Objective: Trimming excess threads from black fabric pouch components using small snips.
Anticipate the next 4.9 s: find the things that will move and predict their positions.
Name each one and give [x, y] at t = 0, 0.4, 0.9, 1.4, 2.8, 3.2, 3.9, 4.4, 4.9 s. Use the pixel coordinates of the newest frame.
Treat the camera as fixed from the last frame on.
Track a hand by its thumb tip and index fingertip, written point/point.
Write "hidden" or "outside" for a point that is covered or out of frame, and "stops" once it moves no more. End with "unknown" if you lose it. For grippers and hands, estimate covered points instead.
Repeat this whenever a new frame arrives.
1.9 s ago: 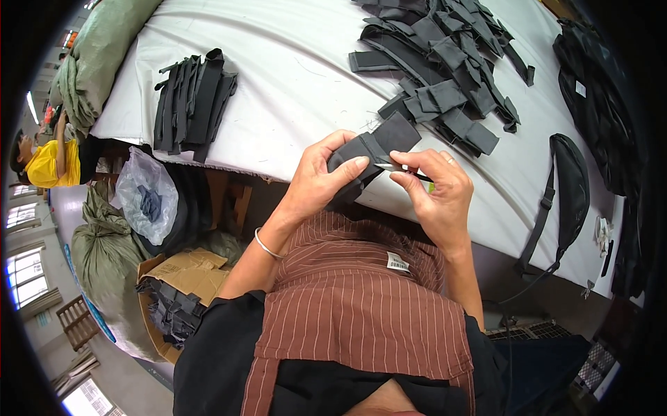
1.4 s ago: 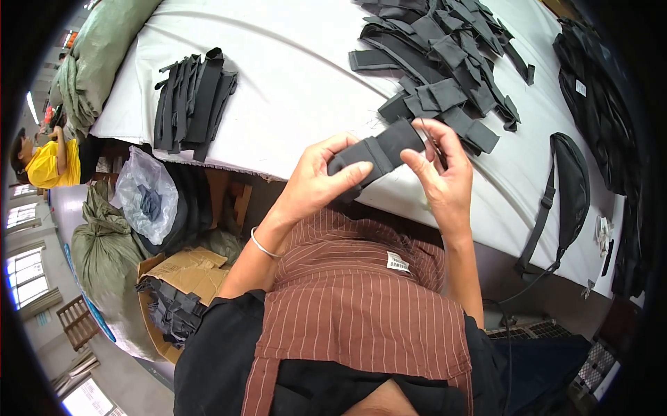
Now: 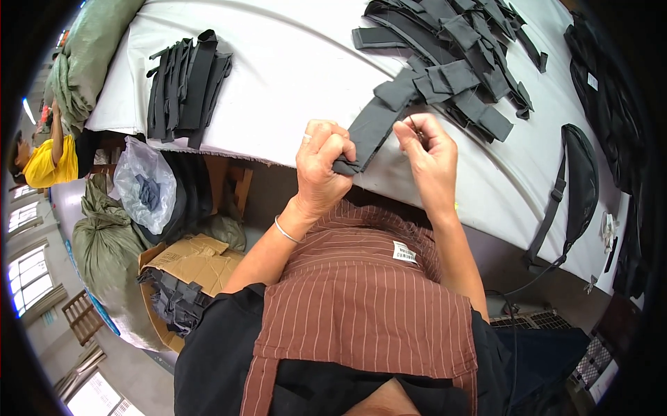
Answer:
black fabric pouch strip: [373, 122] [372, 118] [371, 119] [377, 133] [366, 121] [372, 119] [319, 91] [349, 107] [355, 110]
small thread snips with neon yellow ribbon: [415, 132] [396, 158] [399, 155] [400, 153] [396, 151] [373, 146] [384, 136] [378, 139] [395, 150]
left hand: [345, 155]/[346, 154] [348, 155]/[347, 155] [349, 164]/[349, 163] [350, 162]/[345, 169] [346, 165]/[343, 165] [353, 165]/[346, 167] [316, 125]/[320, 123] [353, 144]/[369, 144] [342, 120]/[361, 146]
right hand: [388, 133]/[393, 132] [389, 163]/[394, 151] [393, 158]/[398, 149] [394, 160]/[391, 145] [388, 152]/[390, 144] [368, 149]/[378, 144] [373, 143]/[377, 125] [366, 143]/[365, 125] [384, 154]/[382, 135]

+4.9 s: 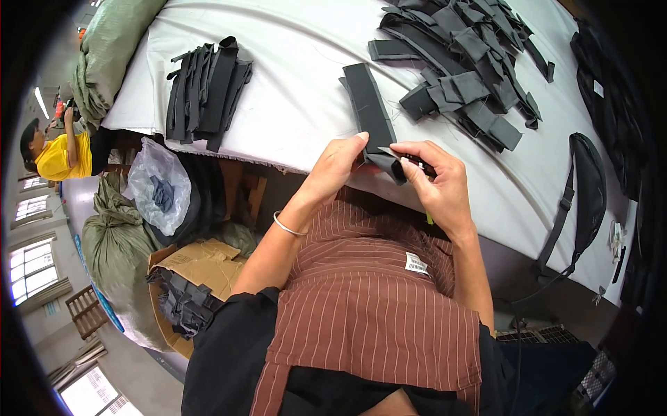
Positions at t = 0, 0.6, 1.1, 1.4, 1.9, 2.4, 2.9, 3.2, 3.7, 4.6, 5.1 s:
black fabric pouch strip: [372, 120] [378, 124] [381, 125] [383, 122] [370, 114] [370, 111] [371, 111] [375, 112] [379, 200] [376, 197] [384, 193]
small thread snips with neon yellow ribbon: [410, 159] [416, 149] [421, 145] [416, 174] [415, 177] [401, 182] [430, 171] [409, 178] [449, 164] [432, 149] [445, 136]
left hand: [359, 129]/[377, 155] [385, 161]/[385, 175] [389, 147]/[392, 146] [387, 140]/[393, 143] [384, 142]/[375, 156] [385, 147]/[366, 164] [359, 135]/[362, 139] [361, 133]/[366, 139] [394, 164]/[404, 141] [378, 146]/[396, 134] [371, 136]/[400, 140]
right hand: [399, 163]/[398, 144] [396, 150]/[401, 148] [404, 152]/[408, 140] [407, 175]/[412, 164] [406, 180]/[415, 172] [394, 186]/[403, 178] [418, 176]/[427, 167] [394, 182]/[402, 161] [422, 149]/[423, 151] [424, 155]/[427, 141] [421, 126]/[421, 128]

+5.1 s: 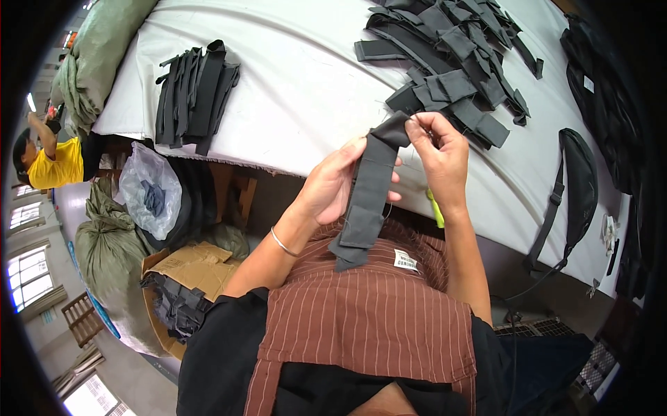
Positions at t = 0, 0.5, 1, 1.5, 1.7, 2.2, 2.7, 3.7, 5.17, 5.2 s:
black fabric pouch strip: [370, 192] [381, 159] [363, 113] [343, 125] [354, 109] [346, 123] [335, 119] [339, 112] [336, 117] [336, 122]
small thread snips with neon yellow ribbon: [430, 134] [442, 140] [429, 153] [407, 170] [405, 170] [412, 172] [405, 159] [401, 143] [410, 139] [412, 139]
left hand: [356, 137]/[385, 140] [372, 188]/[380, 128] [340, 145]/[343, 91] [332, 108]/[335, 98] [337, 115]/[338, 101] [335, 107]/[339, 108] [314, 106]/[317, 107] [351, 137]/[314, 97] [342, 108]/[313, 85] [339, 107]/[312, 85]
right hand: [406, 125]/[406, 127] [429, 134]/[416, 133] [399, 157]/[401, 150] [397, 171]/[397, 163] [398, 170]/[399, 161] [402, 168]/[404, 162] [396, 158]/[401, 151] [393, 143]/[396, 137] [405, 142]/[397, 128] [408, 142]/[400, 128]

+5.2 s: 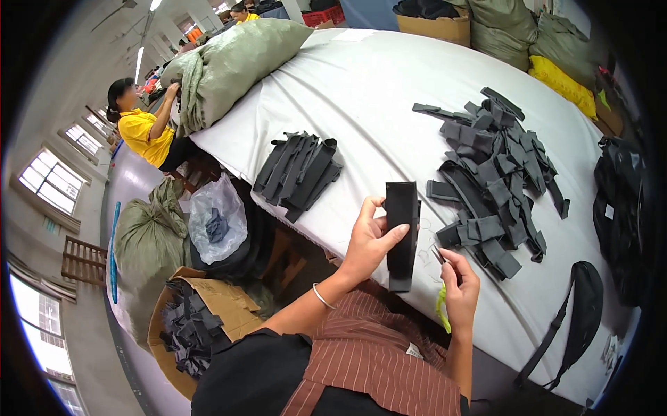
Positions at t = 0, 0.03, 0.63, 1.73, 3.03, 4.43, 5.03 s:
black fabric pouch strip: [401, 234] [401, 237] [415, 317] [410, 290] [390, 247] [409, 277] [406, 276]
small thread snips with neon yellow ribbon: [445, 262] [447, 262] [449, 269] [544, 313] [523, 369] [444, 267] [457, 262]
left hand: [407, 229]/[394, 207] [406, 228]/[393, 207] [426, 306]/[435, 275] [408, 297]/[420, 278] [394, 233]/[399, 207] [411, 251]/[425, 246] [413, 255]/[424, 244]
right hand: [441, 263]/[439, 252] [443, 264]/[440, 253] [431, 267]/[436, 254] [540, 345]/[401, 361] [521, 397]/[514, 412] [433, 267]/[434, 262] [443, 263]/[451, 251]

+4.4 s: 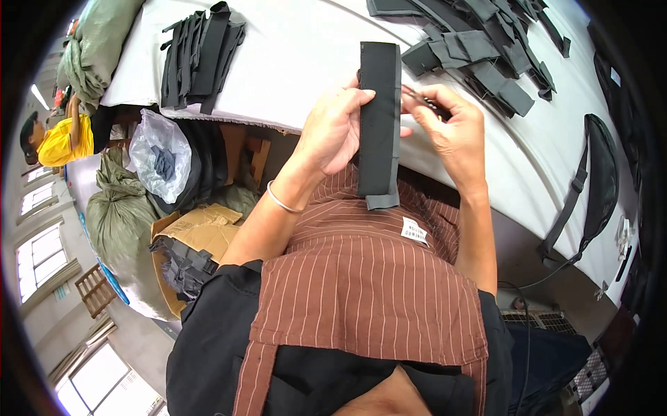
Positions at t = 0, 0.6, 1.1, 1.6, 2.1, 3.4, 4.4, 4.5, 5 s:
black fabric pouch strip: [379, 125] [374, 124] [372, 123] [373, 122] [372, 128] [385, 117] [341, 44] [361, 66] [413, 93]
small thread snips with neon yellow ribbon: [427, 103] [445, 94] [416, 101] [418, 102] [423, 105] [417, 136] [562, 78] [543, 78] [483, 57]
left hand: [370, 87]/[391, 76] [375, 91]/[388, 75] [372, 94]/[385, 79] [375, 86]/[386, 76] [382, 105]/[385, 76] [386, 97]/[372, 84] [356, 55]/outside [367, 60]/[328, 12] [416, 116]/[404, 62]
right hand: [412, 104]/[412, 98] [425, 97]/[432, 79] [413, 107]/[411, 89] [415, 109]/[416, 91] [412, 107]/[417, 93] [408, 135]/[398, 121] [540, 47]/[513, 6] [500, 50]/[488, 11] [450, 43]/[452, 48]

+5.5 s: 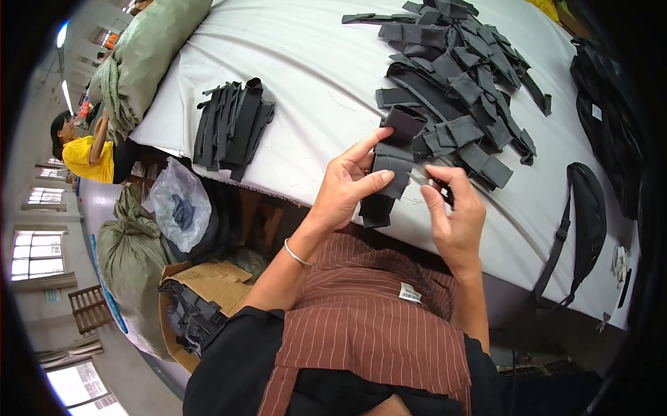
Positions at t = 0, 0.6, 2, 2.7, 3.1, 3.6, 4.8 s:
black fabric pouch strip: [391, 164] [392, 174] [380, 169] [380, 174] [392, 175] [418, 184] [403, 181]
small thread snips with neon yellow ribbon: [435, 184] [412, 178] [423, 186] [421, 188] [439, 185] [476, 149] [442, 183]
left hand: [393, 175]/[387, 130] [394, 188]/[395, 143] [380, 182]/[388, 139] [382, 186]/[389, 143] [399, 201]/[395, 162] [404, 206]/[407, 168] [396, 158]/[397, 168]
right hand: [425, 184]/[435, 169] [406, 177]/[414, 173] [413, 186]/[419, 180] [414, 188]/[421, 181] [414, 180]/[424, 170] [445, 140]/[453, 141] [427, 183]/[427, 164]

